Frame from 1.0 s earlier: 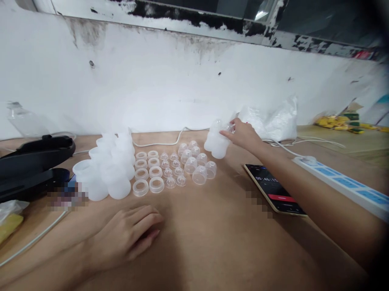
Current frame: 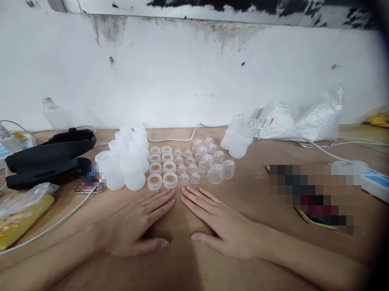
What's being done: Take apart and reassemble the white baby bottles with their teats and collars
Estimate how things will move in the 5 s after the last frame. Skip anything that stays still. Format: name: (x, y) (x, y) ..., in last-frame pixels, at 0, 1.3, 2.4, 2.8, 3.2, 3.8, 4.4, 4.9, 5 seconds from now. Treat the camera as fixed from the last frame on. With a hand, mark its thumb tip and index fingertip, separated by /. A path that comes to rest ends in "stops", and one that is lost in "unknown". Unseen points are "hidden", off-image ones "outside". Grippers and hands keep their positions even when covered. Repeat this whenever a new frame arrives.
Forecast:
translucent screw collar: (170, 180) (172, 196) (166, 186) (170, 188) (173, 192) (171, 195) (178, 194) stops
clear silicone teat: (184, 178) (184, 176) (180, 204) (189, 179) (188, 179) (173, 194) (178, 196) stops
left hand: (166, 244)/(179, 199) (174, 207)/(179, 189) (165, 195)/(166, 177) (170, 198)/(170, 174) (171, 201)/(173, 179) (171, 203)/(176, 183) (176, 193)/(177, 191) (181, 188)/(179, 192) (182, 189)/(179, 193)

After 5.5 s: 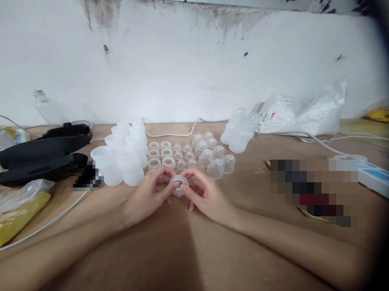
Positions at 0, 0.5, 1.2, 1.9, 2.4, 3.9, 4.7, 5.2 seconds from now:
clear silicone teat: (179, 188) (179, 190) (179, 184) (179, 184) (178, 186) (180, 190) (179, 185) (185, 181)
left hand: (180, 183)/(179, 181) (180, 188)/(175, 186) (178, 181)/(177, 179) (179, 176)/(177, 180) (180, 179)/(177, 180) (176, 185)/(179, 182) (173, 182)/(176, 176) (149, 162)/(142, 142)
right hand: (181, 186)/(179, 180) (182, 188)/(178, 182) (180, 183)/(179, 176) (180, 176)/(178, 176) (180, 183)/(179, 176) (182, 183)/(180, 182) (185, 174)/(182, 169) (185, 183)/(183, 164)

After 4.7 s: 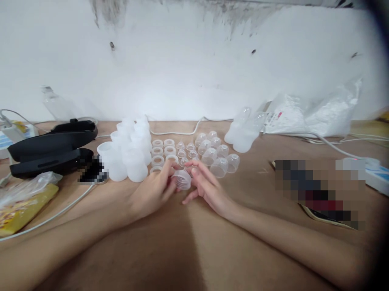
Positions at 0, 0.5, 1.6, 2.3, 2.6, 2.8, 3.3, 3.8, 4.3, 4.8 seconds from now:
translucent screw collar: (182, 179) (186, 180) (200, 171) (200, 172) (200, 175) (199, 179) stops
clear silicone teat: (182, 182) (189, 179) (201, 171) (201, 172) (207, 173) (209, 178) (208, 182) stops
white baby bottle body: (136, 164) (136, 164) (171, 179) (164, 183) (169, 190) (169, 188) (170, 187) (170, 187) (169, 189) (172, 185)
left hand: (177, 179)/(180, 173) (154, 158)/(147, 138) (175, 199)/(174, 172) (164, 186)/(167, 179) (164, 192)/(168, 182) (165, 189)/(166, 180) (166, 200)/(171, 178) (166, 198)/(173, 177) (167, 182)/(167, 178) (167, 195)/(166, 170)
right hand: (189, 171)/(186, 166) (189, 180)/(187, 161) (207, 164)/(198, 159) (206, 168)/(198, 164) (203, 183)/(205, 165) (200, 193)/(198, 170) (197, 195)/(193, 171) (197, 196)/(196, 173) (197, 198)/(193, 174) (197, 197)/(192, 172)

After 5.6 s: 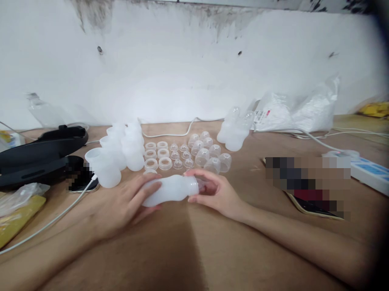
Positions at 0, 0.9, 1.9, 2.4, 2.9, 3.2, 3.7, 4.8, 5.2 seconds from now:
translucent screw collar: (191, 185) (190, 185) (172, 160) (168, 158) (171, 163) (181, 172) (184, 177) (263, 133) (257, 132)
clear silicone teat: (202, 185) (200, 185) (180, 156) (176, 154) (179, 159) (190, 170) (193, 175) (270, 124) (263, 123)
white baby bottle body: (164, 190) (165, 190) (150, 173) (147, 173) (149, 175) (155, 182) (158, 186) (255, 147) (250, 145)
clear dome cap: (212, 166) (212, 166) (212, 168) (197, 160) (195, 161) (193, 170) (194, 174) (272, 123) (264, 121)
left hand: (153, 204)/(162, 184) (158, 204)/(162, 178) (148, 177)/(146, 167) (140, 172)/(143, 168) (144, 173)/(146, 170) (150, 178)/(152, 174) (154, 186)/(155, 178) (159, 190)/(165, 186) (160, 190)/(165, 186)
right hand: (188, 201)/(184, 176) (186, 200)/(182, 176) (210, 167)/(214, 162) (204, 160)/(200, 164) (204, 160)/(199, 159) (196, 177)/(195, 162) (194, 184)/(187, 165) (259, 128)/(268, 129) (254, 126)/(266, 117)

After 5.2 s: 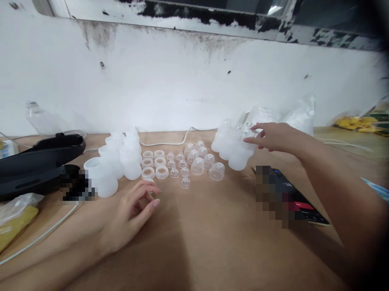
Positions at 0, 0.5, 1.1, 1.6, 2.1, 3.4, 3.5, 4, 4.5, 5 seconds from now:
translucent screw collar: hidden (146, 186) (146, 186) (148, 187) (157, 201) (165, 191) stops
clear silicone teat: (185, 183) (185, 183) (185, 183) (185, 182) (183, 184) (167, 191) (166, 191) (169, 195) stops
left hand: (157, 199)/(161, 195) (159, 246)/(172, 201) (159, 241)/(171, 200) (153, 205)/(157, 193) (156, 210)/(162, 191) (168, 201)/(167, 184) (168, 200)/(166, 183) (167, 189)/(167, 189) (170, 193)/(167, 191) (166, 198)/(164, 190)
right hand: (244, 138)/(254, 130) (179, 234)/(168, 203) (181, 234)/(170, 202) (189, 188)/(186, 174) (189, 189)/(180, 184) (177, 200)/(162, 188) (176, 193)/(168, 178) (170, 190)/(170, 189) (171, 191)/(169, 189) (169, 198)/(170, 190)

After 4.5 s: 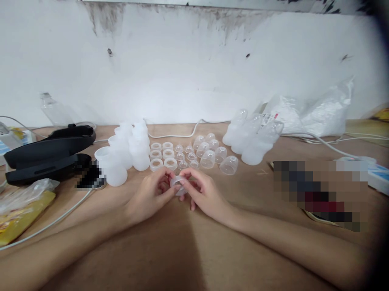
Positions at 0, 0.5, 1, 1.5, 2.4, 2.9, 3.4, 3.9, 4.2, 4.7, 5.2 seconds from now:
translucent screw collar: (178, 184) (176, 184) (177, 184) (178, 181) (179, 186) (179, 186) (179, 187) (176, 187) (193, 184) (199, 176) (198, 172)
clear silicone teat: (179, 188) (176, 188) (177, 190) (178, 183) (180, 190) (179, 193) (179, 194) (177, 188) (198, 184) (204, 175) (200, 171)
white baby bottle body: (112, 167) (112, 167) (112, 167) (112, 167) (112, 167) (112, 167) (112, 167) (112, 167) (112, 167) (145, 179) (159, 173)
left hand: (180, 185)/(177, 183) (175, 190)/(173, 182) (176, 188)/(173, 184) (178, 180)/(176, 178) (179, 185)/(177, 185) (175, 186)/(177, 186) (177, 190)/(175, 187) (169, 186)/(174, 184) (142, 177)/(128, 141) (151, 190)/(150, 164) (161, 185)/(157, 163)
right hand: (181, 182)/(179, 181) (179, 190)/(180, 181) (180, 188)/(181, 183) (180, 178)/(179, 175) (181, 183)/(181, 182) (180, 186)/(180, 184) (178, 192)/(181, 182) (178, 186)/(178, 167) (197, 187)/(190, 166) (203, 179)/(196, 169) (204, 175)/(198, 165)

